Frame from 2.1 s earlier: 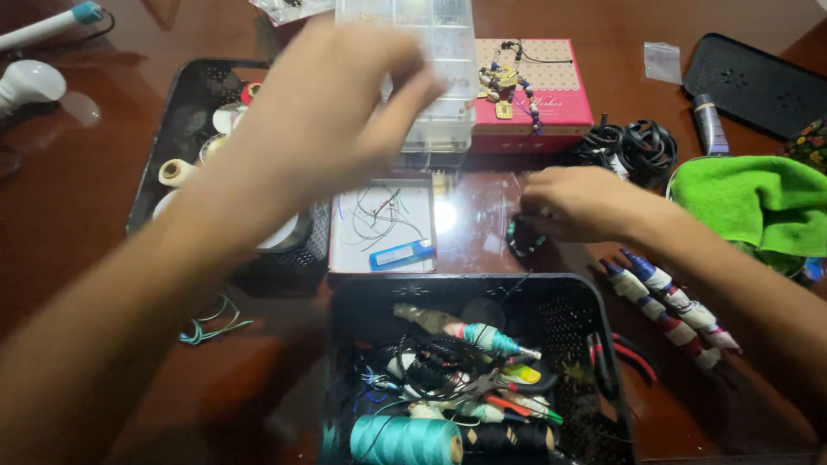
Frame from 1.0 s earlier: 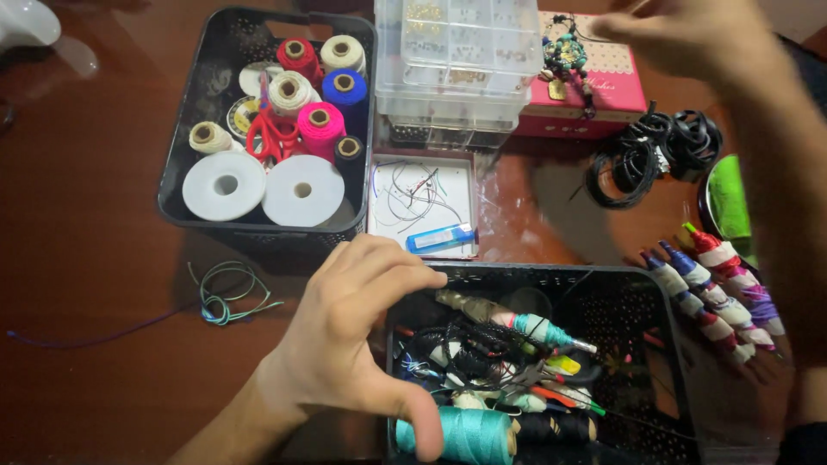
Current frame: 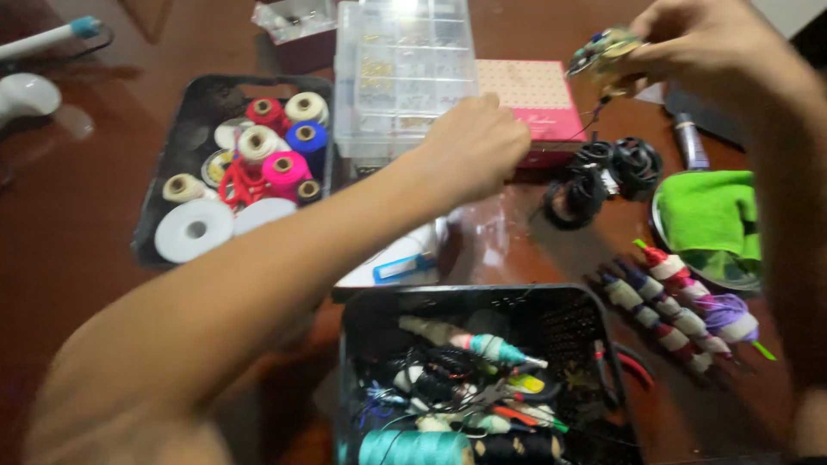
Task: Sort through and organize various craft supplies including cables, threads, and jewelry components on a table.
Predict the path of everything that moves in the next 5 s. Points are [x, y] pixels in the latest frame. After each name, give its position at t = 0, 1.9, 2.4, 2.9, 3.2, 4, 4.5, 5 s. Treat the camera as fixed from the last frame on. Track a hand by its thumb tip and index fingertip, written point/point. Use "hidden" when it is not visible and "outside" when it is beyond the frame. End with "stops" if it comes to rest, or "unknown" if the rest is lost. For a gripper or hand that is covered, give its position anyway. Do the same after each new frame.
bunch of beaded bracelets with gold charms: [605, 58] hidden hidden outside outside outside outside outside
small open maroon box: [300, 34] [300, 34] [300, 34] [288, 8] [281, 31] [263, 52] [261, 51] [254, 58]
left hand: [498, 163]/[494, 150] [516, 157]/[532, 122] [389, 59]/[394, 46] [275, 41]/[286, 41] [256, 65]/[270, 47] [212, 22]/[214, 24] [205, 66]/[220, 31] [217, 22]/outside

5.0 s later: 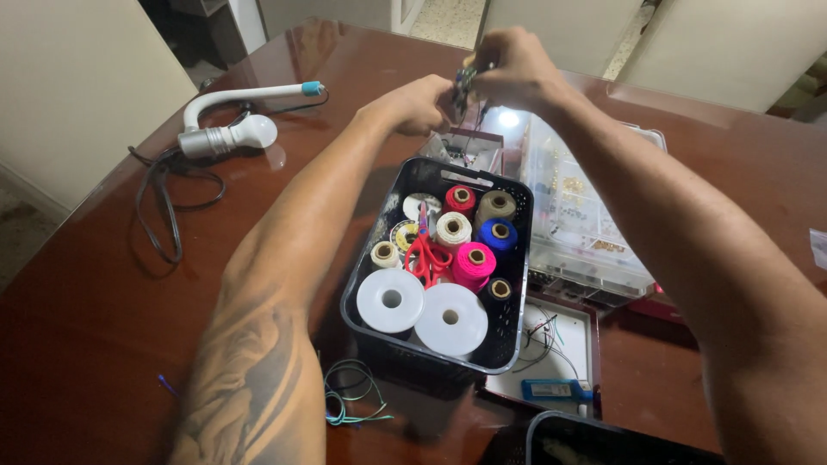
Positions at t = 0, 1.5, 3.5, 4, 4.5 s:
bunch of beaded bracelets with gold charms: [465, 88] [453, 182] stops
left hand: [439, 126]/[462, 106] [458, 160]/[461, 151] outside outside outside
right hand: [479, 78]/[480, 69] [520, 124]/[492, 114] unknown

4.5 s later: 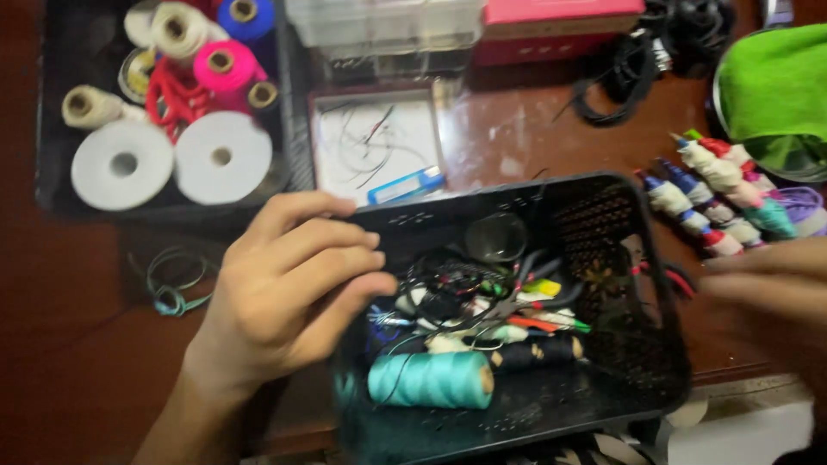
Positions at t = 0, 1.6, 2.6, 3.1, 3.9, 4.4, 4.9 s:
large turquoise thread spool: [430, 381] outside [658, 296] [467, 226] [455, 238] [475, 295] [465, 309]
left hand: [387, 284]/[372, 258] [429, 265]/[370, 124] unknown
right hand: [672, 320]/[670, 275] outside [523, 180]/[508, 174] [629, 301]/[606, 289] [581, 320]/[572, 302] [559, 432]/[563, 420] [622, 450]/[612, 431]

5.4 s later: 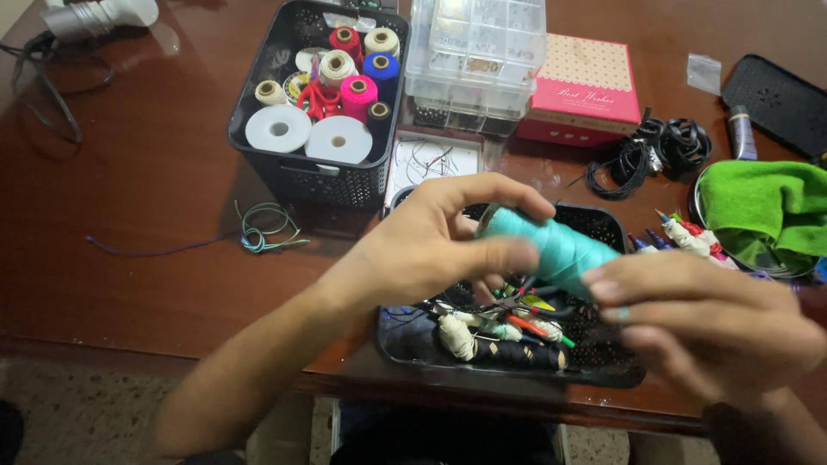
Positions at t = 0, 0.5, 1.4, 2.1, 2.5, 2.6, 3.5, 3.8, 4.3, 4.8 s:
large turquoise thread spool: [549, 252] [539, 265] [564, 273] [549, 264] [542, 267] [530, 271] [575, 306] [685, 333] [666, 368] [732, 329]
left hand: [523, 249]/[544, 217] [505, 280]/[530, 226] [502, 304]/[504, 243] [518, 281]/[525, 229] [522, 268]/[533, 227] [521, 274]/[531, 233] [595, 293]/[606, 256] [743, 308]/[703, 270] [696, 357]/[678, 311] [716, 403]/[702, 386]
right hand: [630, 320]/[624, 309] [651, 297]/[650, 283] [605, 210]/[593, 185] [693, 250]/[688, 220] [672, 283]/[684, 198] [646, 305]/[650, 229] [670, 325]/[664, 305] [753, 363]/[764, 352] [709, 384]/[712, 368] [703, 396]/[708, 379]

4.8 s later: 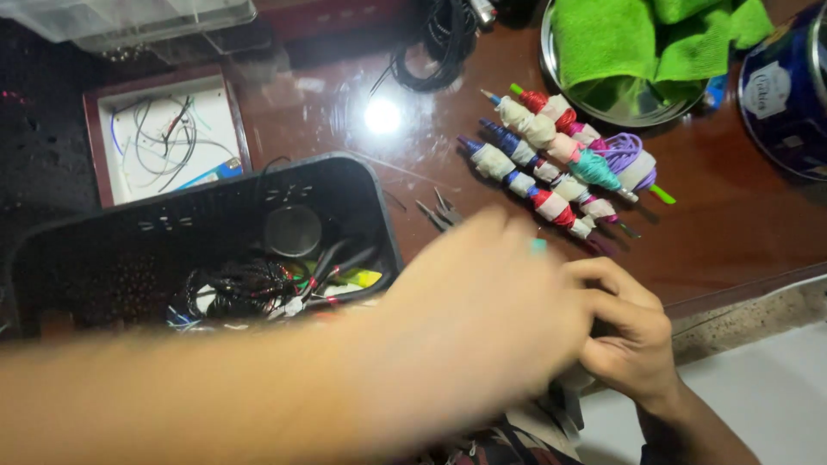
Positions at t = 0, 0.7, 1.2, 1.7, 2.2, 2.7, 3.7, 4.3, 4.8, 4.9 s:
large turquoise thread spool: [538, 248] [504, 286] [520, 279] [525, 283] [528, 284] [533, 281] [527, 281] [523, 279] stops
left hand: [522, 349]/[508, 332] [490, 351]/[493, 303] [523, 340]/[527, 301] [513, 333]/[516, 315] [525, 314]/[517, 295] [528, 315]/[521, 296] [533, 327]/[523, 291] [529, 329]/[517, 311] [518, 332]/[525, 309] [519, 335]/[525, 311]
right hand: [550, 316]/[548, 298] [535, 314]/[534, 298] [548, 313]/[551, 298] [553, 307]/[555, 290] [554, 309]/[557, 293] [560, 309]/[562, 292] [543, 322]/[543, 298] [537, 306]/[537, 293] [538, 306]/[535, 290] [548, 304]/[531, 280]

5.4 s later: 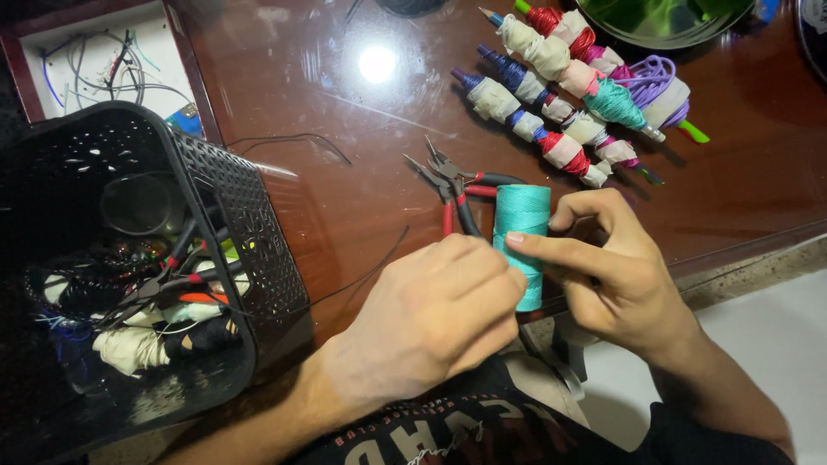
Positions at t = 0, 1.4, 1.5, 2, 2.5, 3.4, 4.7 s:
left hand: [514, 321]/[516, 291] [528, 278]/[519, 267] [527, 277]/[518, 268] [530, 292]/[522, 261] [542, 305]/[524, 264] [531, 300]/[525, 268] [531, 305]/[525, 268]
right hand: [560, 264]/[521, 241] [567, 261]/[569, 241] [568, 261]/[568, 241] [559, 262]/[563, 240] [561, 268]/[559, 248] [562, 272]/[556, 254] [565, 262]/[565, 247]

